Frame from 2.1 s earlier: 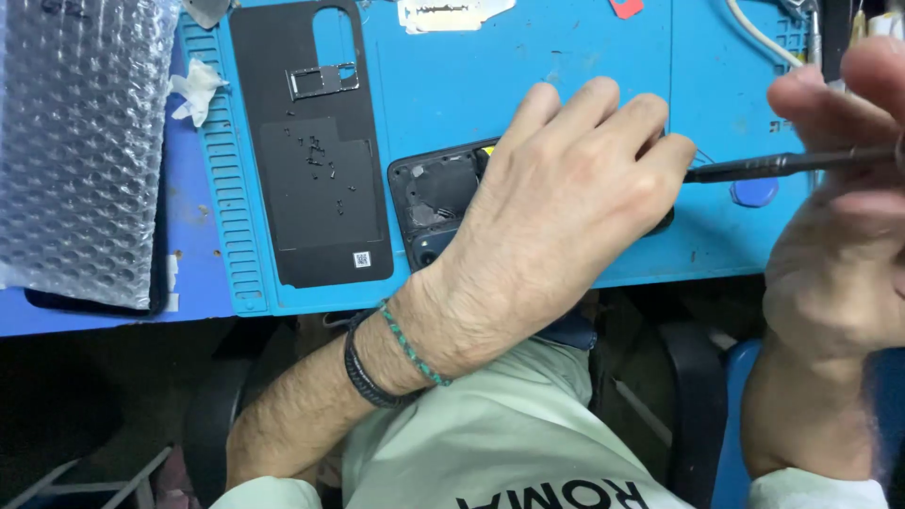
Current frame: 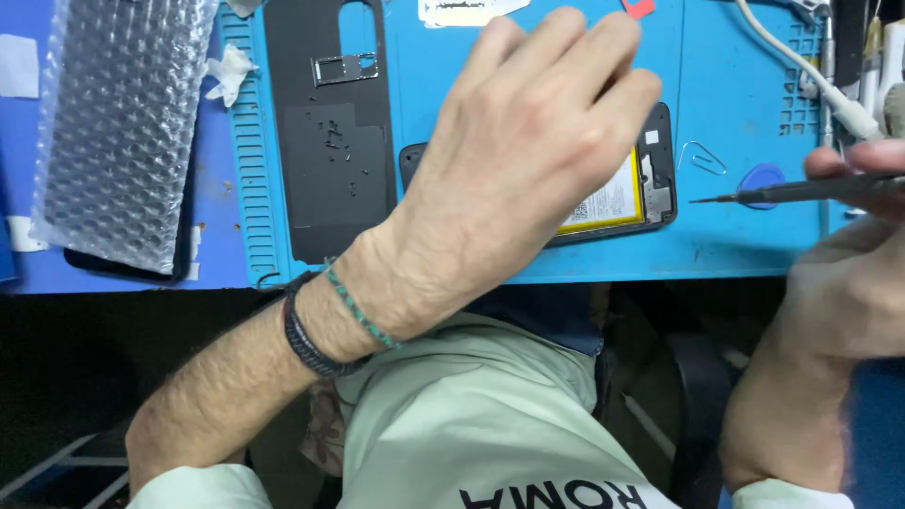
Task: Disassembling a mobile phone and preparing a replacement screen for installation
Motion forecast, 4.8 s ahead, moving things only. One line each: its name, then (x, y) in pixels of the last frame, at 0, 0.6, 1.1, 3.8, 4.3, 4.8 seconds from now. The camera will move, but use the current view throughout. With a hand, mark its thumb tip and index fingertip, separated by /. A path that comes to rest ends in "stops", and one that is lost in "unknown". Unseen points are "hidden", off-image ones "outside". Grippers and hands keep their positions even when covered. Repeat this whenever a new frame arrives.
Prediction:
grey metal precision screwdriver: (817, 189) (786, 166) (784, 171) (784, 123) (776, 124) (776, 124)
opened phone with exposed battery: (540, 184) (537, 178) (536, 179) (539, 185) (519, 187) (524, 177)
left hand: (599, 86)/(606, 122) (592, 112)/(596, 162) (593, 110)/(595, 162) (658, 217)/(663, 159) (633, 182)/(632, 192) (644, 192)/(608, 164)
right hand: outside/(852, 161) (874, 151)/(859, 115) (878, 154)/(852, 127) (783, 49)/(815, 12) unknown

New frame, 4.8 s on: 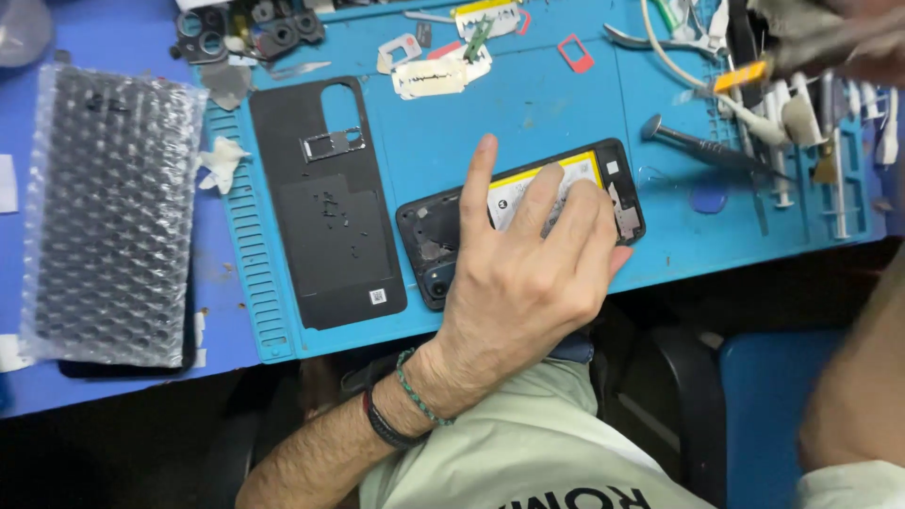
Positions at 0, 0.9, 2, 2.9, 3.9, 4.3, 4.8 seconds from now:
grey metal precision screwdriver: (718, 153) (718, 153) (718, 153) (718, 153) (718, 153) (718, 153) (748, 128)
brown-handled screwdriver: hidden (752, 169) (764, 176) (760, 180) (757, 179) (714, 209) (709, 200)
left hand: (623, 221)/(591, 203) (635, 218)/(602, 199) (635, 209)/(621, 189) (637, 207)/(616, 185) (637, 213)/(619, 190) (639, 210)/(618, 192) (639, 219)/(620, 193)

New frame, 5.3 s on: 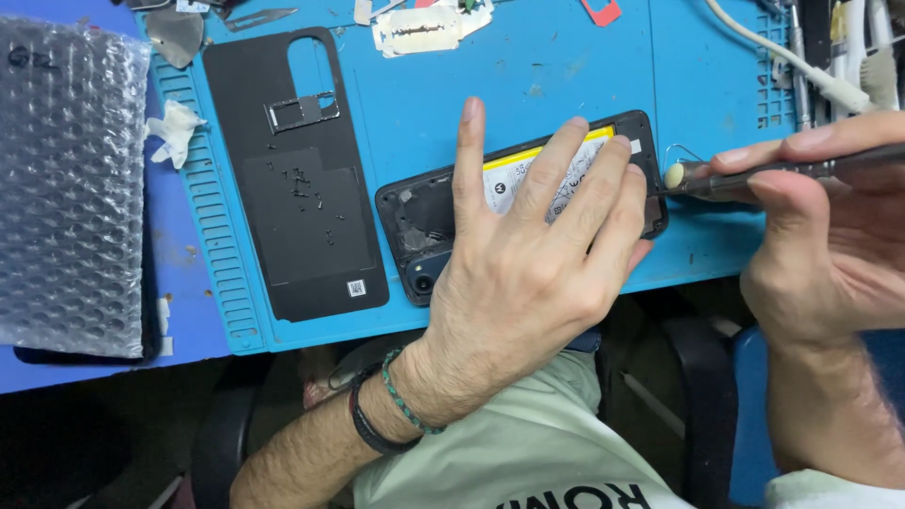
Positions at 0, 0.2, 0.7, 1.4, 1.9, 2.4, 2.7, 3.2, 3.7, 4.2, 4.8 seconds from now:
grey metal precision screwdriver: (799, 173) (792, 163) (791, 159) (786, 163) (787, 158) (855, 102) (798, 147) (834, 153) stops
brown-handled screwdriver: (735, 188) (735, 188) (735, 188) (735, 188) (735, 188) (735, 188) (735, 188) (743, 185) (756, 191) (774, 198) (774, 198)
metal pry spudger: hidden hidden hidden hidden hidden hidden hidden hidden (812, 71) (812, 71) (785, 78)
left hand: (647, 201)/(625, 177) (646, 206)/(626, 175) (644, 199)/(624, 176) (646, 204)/(626, 177) (647, 204)/(624, 177) (644, 203)/(624, 178) (650, 204)/(628, 181) (659, 216)/(630, 172) (661, 223)/(626, 180) (664, 221)/(637, 173) (652, 231)/(631, 181)
right hand: (776, 153)/(792, 144) (780, 143)/(787, 138) (797, 199)/(837, 107) (841, 150)/(821, 115) (808, 154)/(839, 110) (800, 98)/(776, 75) (759, 126)/(761, 92) (720, 200)/(740, 139) unknown

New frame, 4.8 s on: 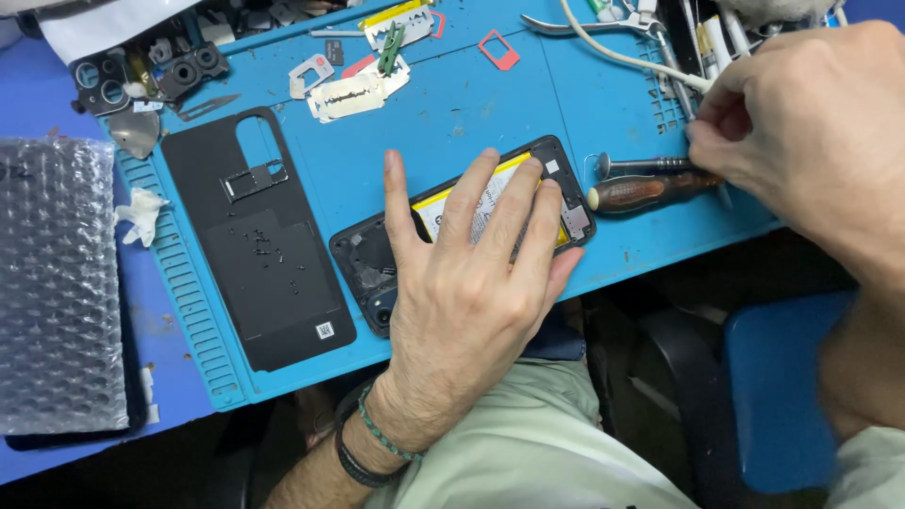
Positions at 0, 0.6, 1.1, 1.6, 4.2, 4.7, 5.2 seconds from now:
grey metal precision screwdriver: (667, 165) (667, 165) (667, 165) (667, 165) (681, 139) (666, 149) (614, 163)
metal pry spudger: (679, 85) (690, 68) (610, 275) (495, 309) (482, 301) (486, 295) (487, 295)
opened phone with exposed battery: (464, 236) (463, 236) (463, 230) (463, 230) (445, 225) stops
left hand: (575, 233)/(543, 192) (575, 233)/(546, 191) (626, 273)/(600, 188) (544, 266)/(521, 247) (529, 254)/(524, 239) (537, 252)/(522, 236) (536, 249)/(520, 237)
right hand: (702, 125)/(724, 123) (746, 97)/(737, 60) (676, 226)/(639, 200) (696, 219)/(663, 216) (736, 128)/(690, 107) (743, 141)/(687, 109) (652, 140)/(658, 138)

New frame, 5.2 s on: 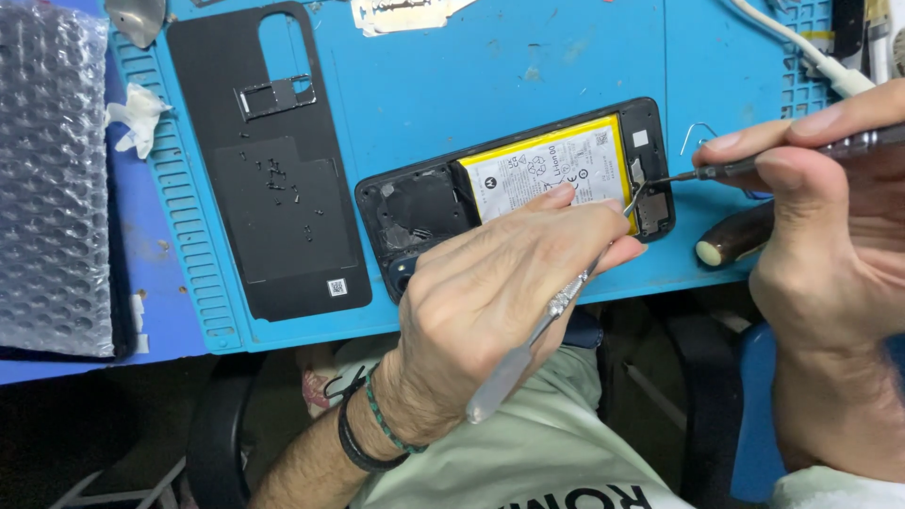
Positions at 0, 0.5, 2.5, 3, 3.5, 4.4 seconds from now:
grey metal precision screwdriver: (799, 157) (794, 158) (798, 160) (799, 147) (797, 138) (901, 148)
metal pry spudger: (563, 298) (560, 299) (547, 308) (557, 319) stops
left hand: (634, 250)/(616, 230) (633, 247)/(610, 233) (623, 248)/(597, 241) (629, 253)/(601, 250) stops
right hand: (797, 128)/(802, 127) (782, 136)/(796, 128) outside/(877, 102) outside/(862, 96) outside/(898, 35) (760, 185)/(747, 113)

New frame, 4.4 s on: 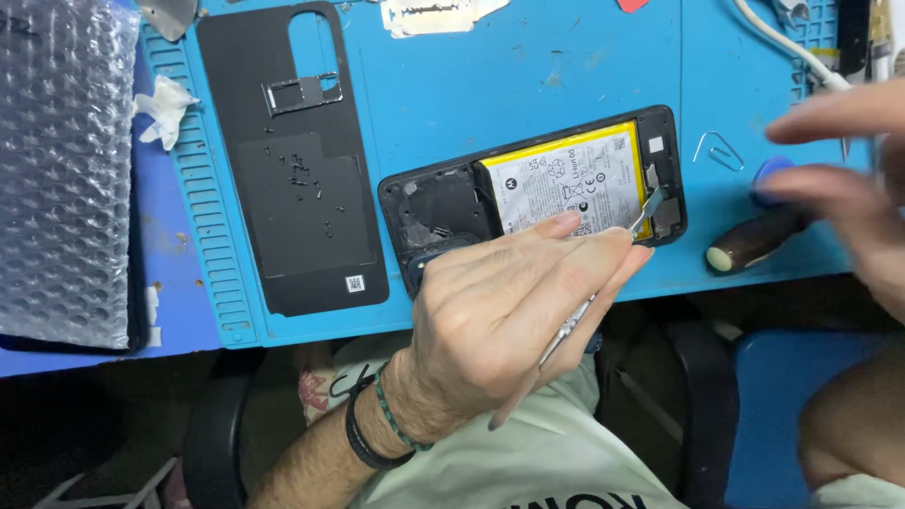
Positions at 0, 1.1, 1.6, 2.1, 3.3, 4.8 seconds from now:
grey metal precision screwdriver: (891, 163) (762, 189) (555, 183) (310, 176) (880, 125) outside
metal pry spudger: (571, 322) (584, 353) (572, 463) (568, 445) hidden hidden
opened phone with exposed battery: (533, 204) (531, 211) (531, 211) (531, 211) (539, 215) (652, 151)
left hand: (639, 258)/(616, 256) (644, 299)/(620, 279) (636, 454)/(603, 440) (628, 437)/(602, 405) (573, 264)/(567, 193) (739, 360)/(671, 126)
right hand: (758, 195)/(746, 127) (729, 130)/(709, 130) (337, 146)/(314, 150) (325, 149)/(296, 161) (834, 70)/(886, 107) (711, 309)/outside

